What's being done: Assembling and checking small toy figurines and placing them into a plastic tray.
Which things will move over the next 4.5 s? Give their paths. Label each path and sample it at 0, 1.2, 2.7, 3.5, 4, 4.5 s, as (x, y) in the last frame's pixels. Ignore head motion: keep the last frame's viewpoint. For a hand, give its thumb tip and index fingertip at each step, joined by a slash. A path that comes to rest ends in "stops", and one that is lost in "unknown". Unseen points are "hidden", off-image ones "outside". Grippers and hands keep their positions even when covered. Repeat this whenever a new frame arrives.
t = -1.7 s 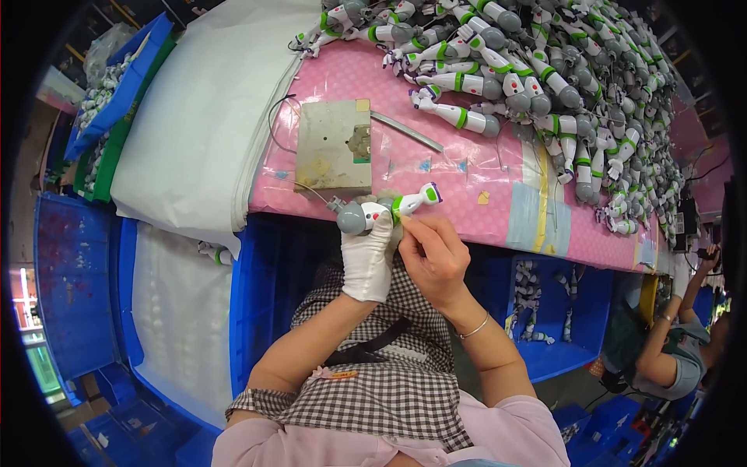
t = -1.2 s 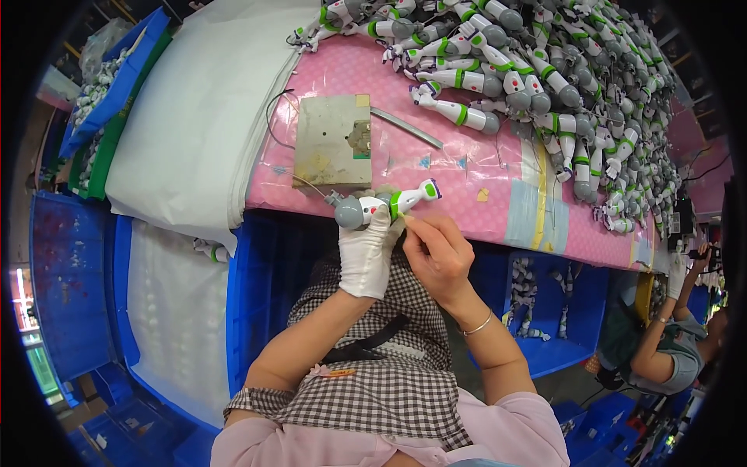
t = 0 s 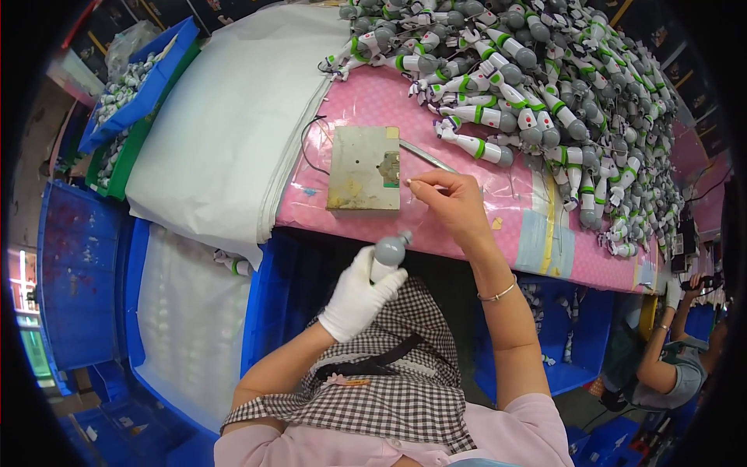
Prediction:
white and green toy arm: (386, 263) (212, 275) hidden hidden hidden hidden
white and green toy arm: (477, 147) (477, 147) (474, 146) (372, 188) (351, 218) (374, 265)
left hand: (402, 275)/(390, 261) (217, 280)/(214, 275) (197, 244)/(197, 230) (347, 154)/(367, 146) (312, 177)/(359, 171) (356, 225)/(391, 233)
right hand: (417, 184)/(410, 185) (417, 160)/(412, 145) (486, 156)/(484, 137) (420, 247)/(402, 212) (405, 232)/(393, 217) (433, 164)/(419, 159)

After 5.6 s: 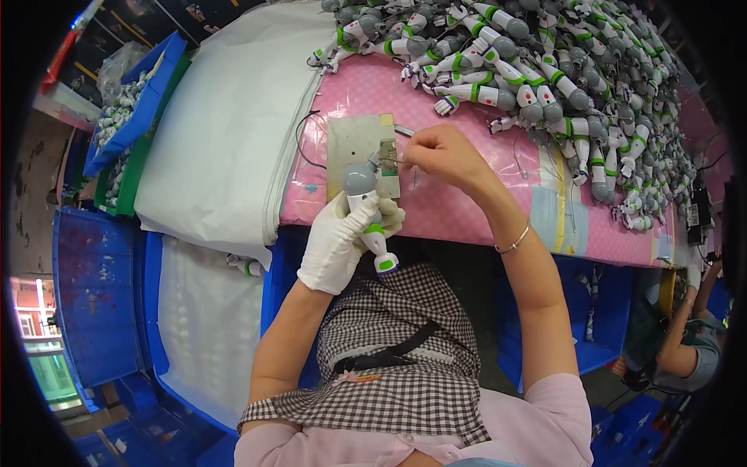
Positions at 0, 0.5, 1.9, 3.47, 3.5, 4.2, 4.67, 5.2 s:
white and green toy arm: (370, 218) (381, 226) (395, 230) stops
thin wooden pick: hidden hidden (420, 225) (428, 218) (423, 222) (427, 209) (425, 223) (428, 221)
left hand: (369, 193)/(383, 202) (387, 229)/(371, 214) (401, 232)/(384, 221) (409, 229)/(386, 218) (409, 229)/(386, 218) (400, 228)/(384, 219) (407, 230)/(387, 220) (415, 232)/(387, 219)
right hand: (404, 162)/(408, 175) (449, 203)/(451, 196) (425, 240)/(424, 231) (433, 227)/(434, 221) (432, 230)/(432, 224) (431, 221)/(433, 216) (433, 235)/(433, 227) (437, 234)/(435, 227)

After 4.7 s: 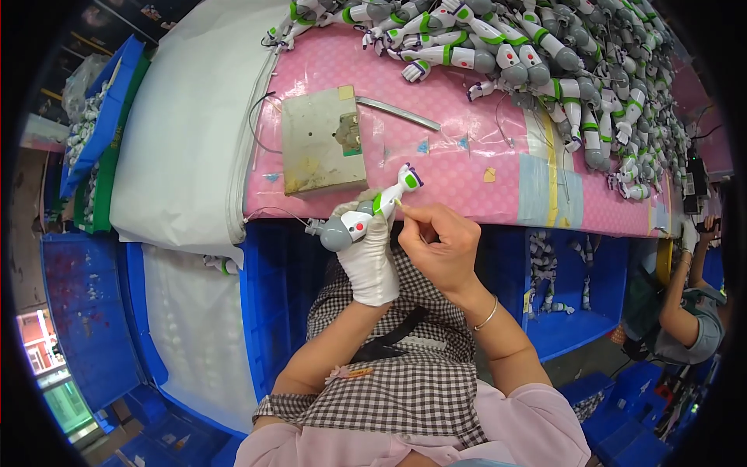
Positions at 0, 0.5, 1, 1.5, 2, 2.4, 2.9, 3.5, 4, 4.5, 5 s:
white and green toy arm: (371, 210) (373, 212) (376, 212) (377, 211) (377, 209) (314, 234) (359, 260) (329, 206) (333, 204) (323, 225) (228, 298)
thin wooden pick: (398, 204) (401, 201) (413, 193) (410, 190) (413, 199) (431, 113) (445, 118) stops
left hand: (380, 214)/(358, 203) (388, 215)/(358, 202) (392, 217)/(364, 207) (388, 217)/(363, 205) (386, 216)/(360, 203) (256, 210)/(319, 189) (310, 217)/(383, 224) (319, 181)/(336, 179) (320, 171)/(340, 173) (310, 198)/(333, 194) (243, 305)/(235, 291)
right hand: (410, 216)/(409, 208) (414, 215)/(411, 208) (426, 207)/(425, 199) (421, 204)/(419, 194) (426, 212)/(422, 206) (450, 109)/(450, 101) (410, 138)/(395, 135) (374, 134)/(377, 142) (369, 130)/(377, 144) (401, 115)/(408, 124) (369, 125)/(363, 113)

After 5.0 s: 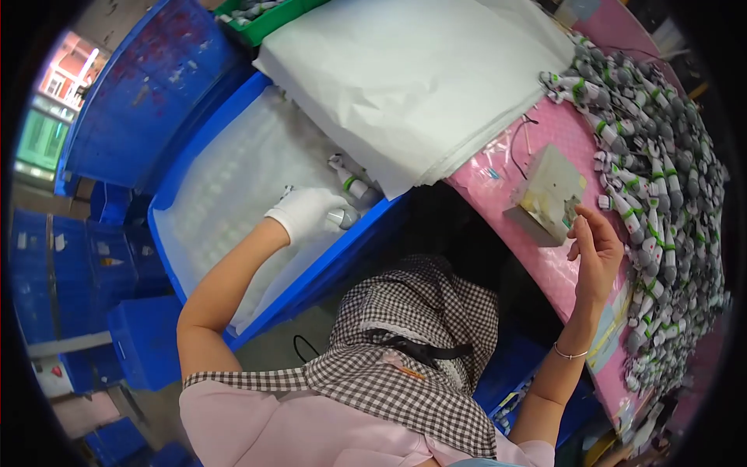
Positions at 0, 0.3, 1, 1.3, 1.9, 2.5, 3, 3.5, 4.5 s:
white and green toy arm: (323, 210) (328, 197) (343, 198) stops
white and green toy arm: hidden hidden (620, 242) (570, 244) (553, 230) (527, 254) (528, 260) (524, 261) (538, 235)
left hand: (333, 229)/(336, 211) (330, 215)/(342, 208) (476, 225)/(486, 215) (570, 201)/(575, 214) (565, 220)/(564, 195) (520, 260)/(508, 237) (524, 271)/(510, 247) (522, 271)/(504, 244) (531, 206)/(543, 191)
right hand: (580, 218)/(578, 205) (617, 232)/(613, 225) (603, 245)/(616, 240) (566, 277)/(585, 269) (547, 288)/(554, 253) (561, 276)/(568, 267) (534, 282)/(542, 272) (536, 281)/(543, 274) (591, 235)/(594, 231)

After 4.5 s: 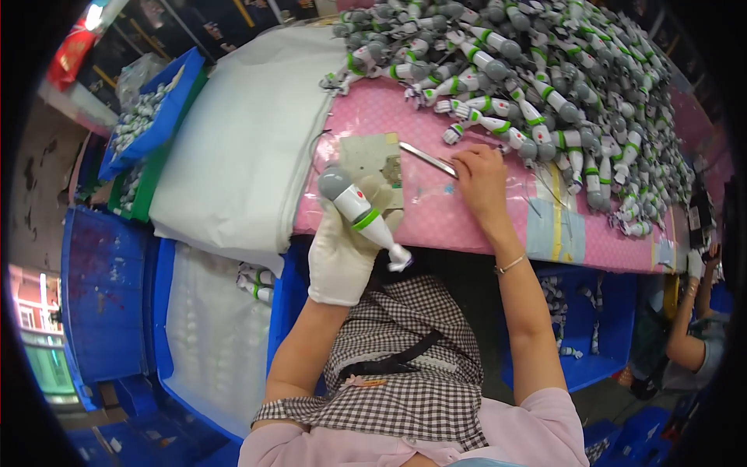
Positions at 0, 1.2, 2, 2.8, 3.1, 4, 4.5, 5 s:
white and green toy arm: (364, 217) (372, 240) (373, 228) (408, 265) (412, 267) (410, 265) (413, 268) (283, 302)
thin wooden pick: (461, 164) (461, 164) (461, 164) (461, 164) (463, 184) (413, 230) (418, 230) (467, 169)
left hand: (324, 208)/(348, 180) (377, 214)/(387, 216) (370, 197)/(386, 201) (412, 252)/(423, 242) (413, 251)/(426, 245) (424, 249)/(426, 250) (429, 245)/(430, 250) (292, 287)/(301, 291)
right hand: (458, 158)/(459, 153) (409, 170)/(406, 181) (405, 174)/(407, 188) (477, 172)/(486, 173) (480, 188)/(489, 185) (434, 242)/(427, 233) (438, 244)/(432, 233) (485, 168)/(488, 161)

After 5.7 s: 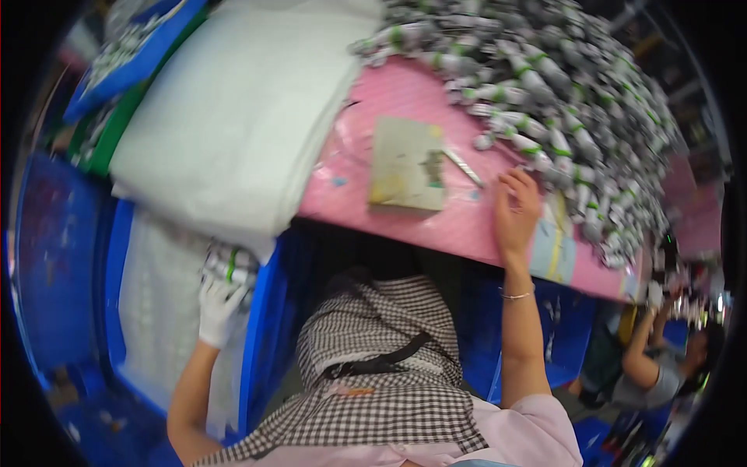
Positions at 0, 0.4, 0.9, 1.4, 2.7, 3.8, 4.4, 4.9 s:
white and green toy arm: hidden (532, 124) (518, 187) (485, 195) (435, 231) (220, 339) (198, 349) (198, 349)
white and green toy arm: (464, 63) (464, 63) (464, 63) (464, 63) (464, 63) (472, 59) (418, 120) (315, 207)
left hand: (239, 302)/(245, 291) (232, 304)/(239, 293) (479, 188)/(478, 176) (426, 156)/(437, 140) (423, 196)/(426, 198) (236, 336)/(232, 324) (230, 300)/(226, 288) (312, 166)/(321, 143)
right hand: (502, 184)/(504, 176) (519, 148)/(523, 136) (518, 205)/(521, 187) (505, 253)/(490, 209) (445, 173)/(444, 185) (497, 56)/(491, 45) (504, 129)/(473, 109) (423, 208)/(396, 201)

